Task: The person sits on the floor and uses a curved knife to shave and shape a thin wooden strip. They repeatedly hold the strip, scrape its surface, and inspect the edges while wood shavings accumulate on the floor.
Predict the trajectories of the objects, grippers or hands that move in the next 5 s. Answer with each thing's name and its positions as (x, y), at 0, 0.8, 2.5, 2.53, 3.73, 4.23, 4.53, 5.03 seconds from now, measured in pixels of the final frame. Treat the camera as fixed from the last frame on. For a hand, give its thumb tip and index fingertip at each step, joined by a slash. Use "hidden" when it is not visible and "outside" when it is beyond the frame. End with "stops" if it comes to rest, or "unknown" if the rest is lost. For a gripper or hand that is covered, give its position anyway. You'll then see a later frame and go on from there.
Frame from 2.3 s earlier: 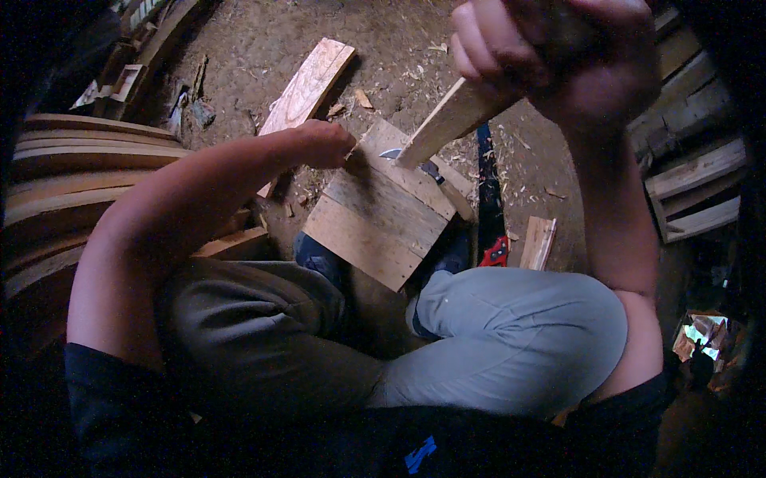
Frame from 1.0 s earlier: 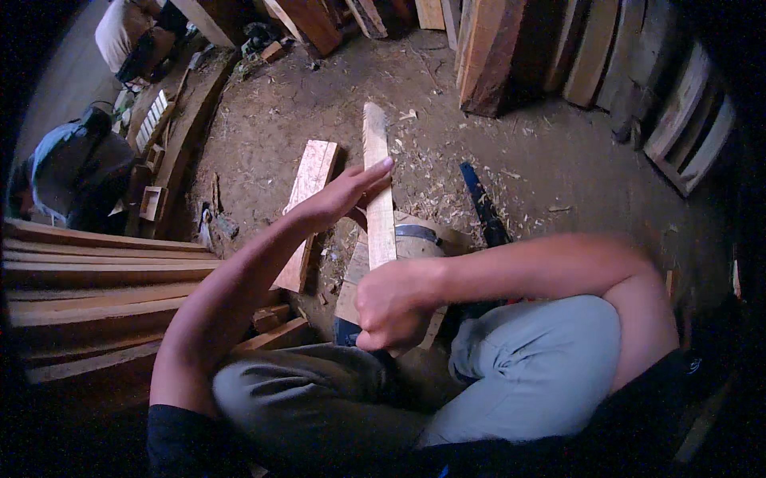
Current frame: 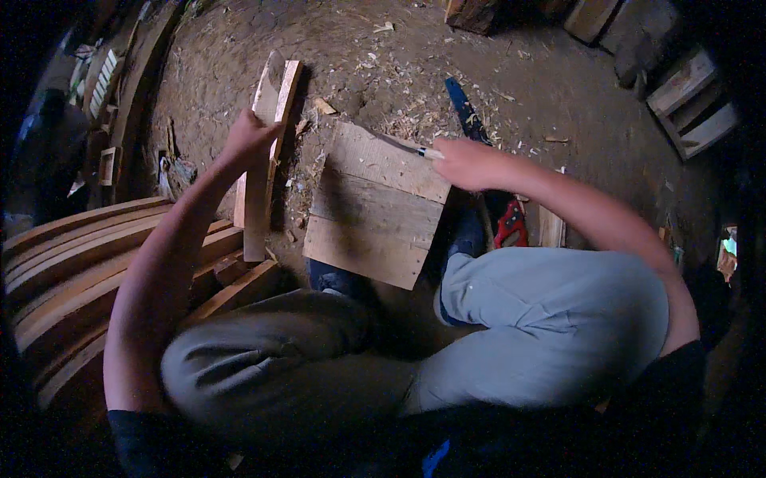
curved knife with wooden handle: (419, 151) (415, 177) (422, 89) (424, 78) (487, 88) (456, 142) (457, 173) (434, 209)
left hand: (282, 123)/(257, 124) (278, 131)/(254, 121) (278, 135)/(254, 128) (278, 135)/(255, 127) (265, 141)/(261, 137) (274, 137)/(261, 127) (266, 146)/(266, 143) (261, 141)/(257, 136)
right hand: (437, 169)/(444, 154) (430, 167)/(443, 161) (421, 103)/(430, 100) (425, 94)/(434, 91) (495, 95)/(498, 91) (474, 133)/(473, 128) (473, 154)/(472, 151) (452, 197)/(448, 189)

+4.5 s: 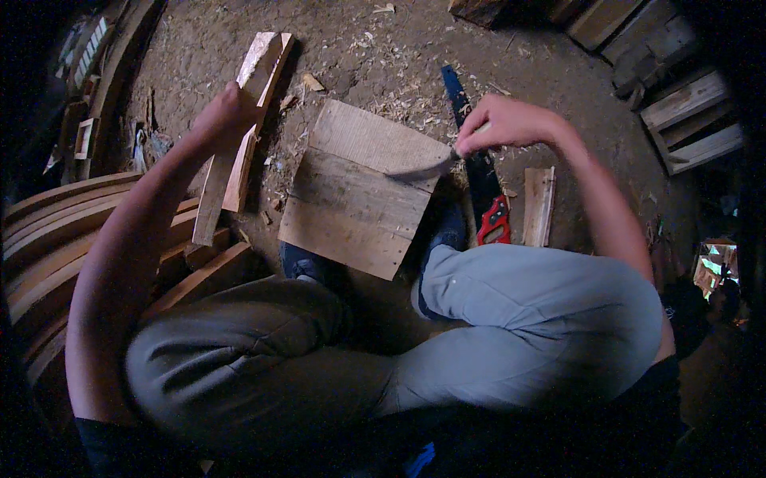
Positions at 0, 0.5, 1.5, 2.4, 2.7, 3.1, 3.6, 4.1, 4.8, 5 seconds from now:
tapered wooden strip: (229, 136) (230, 137) (219, 138) (218, 148) (223, 140) (232, 133) (234, 133) (227, 137) (229, 135) (220, 144)
curved knife with wooden handle: (448, 161) (421, 198) (448, 72) (404, 124) (385, 175) (448, 63) (403, 72) (414, 81) (351, 116) (327, 220)
left hand: (246, 122)/(245, 119) (240, 117)/(237, 112) (254, 107)/(244, 105) (242, 115)/(238, 113) (244, 114)/(241, 111) (250, 114)/(239, 103) (242, 122)/(239, 108) (254, 111)/(235, 103) (248, 115)/(245, 110) (240, 115)/(234, 111)
right hand: (467, 144)/(465, 140) (442, 186)/(437, 178) (480, 86)/(478, 78) (433, 113)/(440, 111) (414, 165)/(418, 158) (449, 77)/(458, 77) (395, 98)/(410, 94) (411, 89)/(422, 87) (362, 136)/(373, 125) (345, 212)/(350, 196)

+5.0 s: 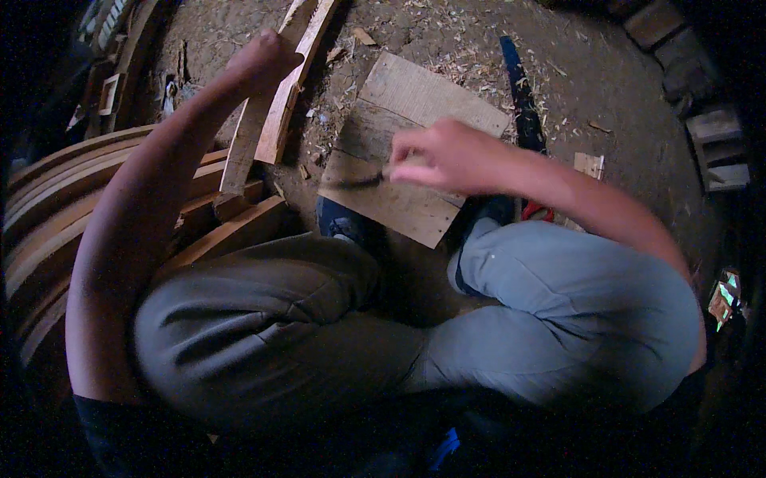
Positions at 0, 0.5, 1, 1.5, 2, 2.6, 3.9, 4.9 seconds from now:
tapered wooden strip: (263, 91) (250, 88) (286, 88) (363, 128) (379, 138) (376, 138) (373, 136) (392, 162)
curved knife with wooden handle: (381, 176) (411, 96) (495, 99) (521, 64) (500, 75) (509, 79) (506, 79) (536, 109)
left hand: (287, 62)/(280, 58) (282, 56)/(265, 49) (322, 67)/(304, 62) (390, 112)/(375, 96) (404, 139)/(382, 125) (402, 137)/(378, 127) (401, 129)/(377, 126) (415, 172)/(403, 163)
right hand: (402, 169)/(407, 153) (435, 94)/(447, 83) (510, 100)/(525, 112) (528, 69)/(526, 76) (511, 84)/(516, 91) (519, 87)/(529, 89) (517, 88)/(524, 88) (550, 108)/(572, 117)

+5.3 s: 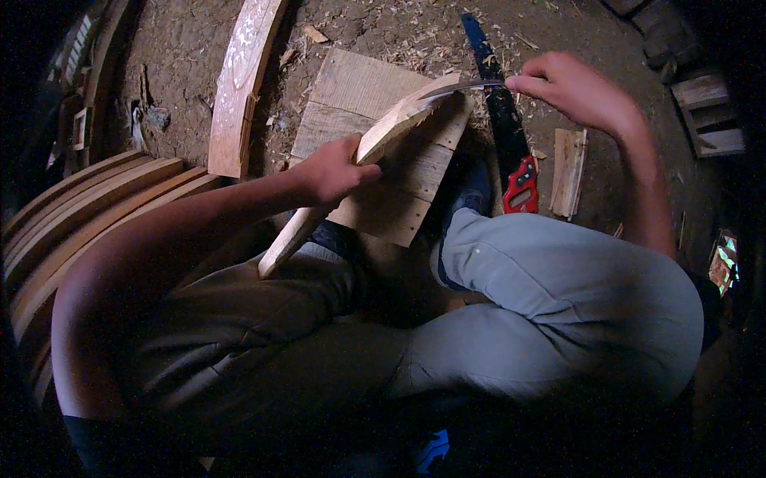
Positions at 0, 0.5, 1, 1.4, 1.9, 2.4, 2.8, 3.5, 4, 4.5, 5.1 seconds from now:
curved knife with wooden handle: (497, 82) (497, 93) (502, 73) (497, 97) (492, 99) (514, 58) (513, 66) (505, 77) (499, 85) stops
left hand: (378, 172)/(362, 163) (380, 169)/(366, 161) (381, 169)/(368, 157) (382, 169)/(367, 158) (382, 169)/(367, 157) (381, 169)/(365, 159) (379, 169)/(359, 157) (370, 168)/(347, 146) stops
right hand: (515, 85)/(538, 89) (512, 99)/(533, 98) (513, 89)/(537, 93) (518, 100)/(543, 109) (508, 107)/(535, 110) (524, 68)/(543, 77) (518, 79)/(543, 84) (512, 90)/(529, 99) (509, 93)/(523, 105) (505, 91)/(521, 109) (505, 95)/(520, 114)

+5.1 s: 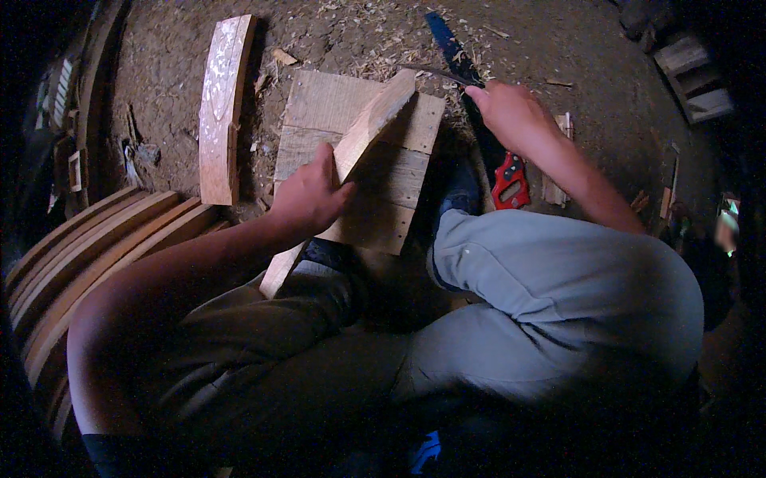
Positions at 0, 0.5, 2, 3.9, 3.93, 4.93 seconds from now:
tapered wooden strip: (335, 172) (331, 174) (341, 180) (233, 87) (242, 84) (298, 130)
curved knife with wooden handle: (463, 81) (467, 66) (464, 64) (378, 122) stops
left hand: (348, 186)/(324, 169) (348, 184)/(323, 166) (355, 184)/(349, 185) (248, 76)/(250, 78) (257, 84)/(259, 82) (289, 136)/(288, 161)
right hand: (469, 89)/(489, 105) (478, 74)/(495, 87) (439, 76)/(447, 88) (395, 120)/(403, 92) (397, 109)/(407, 81) (441, 72)/(422, 44)

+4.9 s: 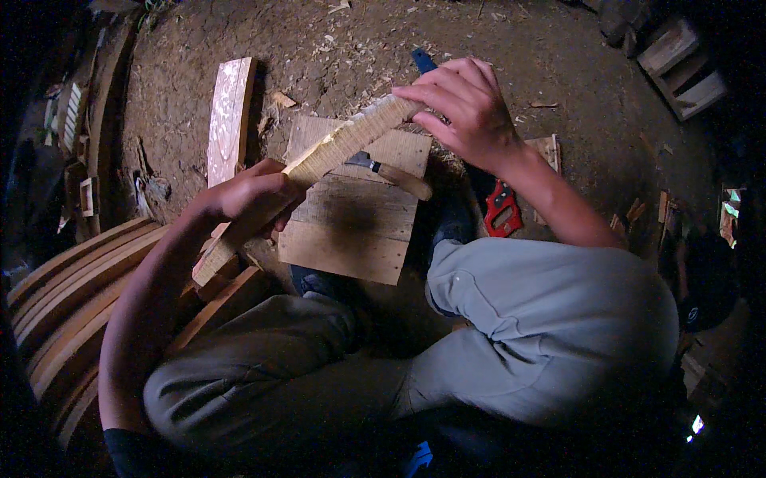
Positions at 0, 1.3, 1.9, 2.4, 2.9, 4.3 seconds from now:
tapered wooden strip: (299, 174) (309, 194) (238, 136) (234, 180) (228, 187) (288, 213)
curved knife with wooden handle: (373, 165) (373, 165) (373, 165) (375, 162) (417, 100) (411, 99)
left hand: (291, 179)/(292, 200) (313, 210)/(311, 204) (253, 138)/(249, 144) (252, 188)/(265, 195) (269, 205)/(271, 197) (287, 219)/(287, 210)
right hand: (425, 115)/(405, 91) (423, 123)/(398, 105) (393, 132)/(398, 105) (391, 193)/(389, 169) (413, 128)/(424, 128) (401, 108)/(418, 110)

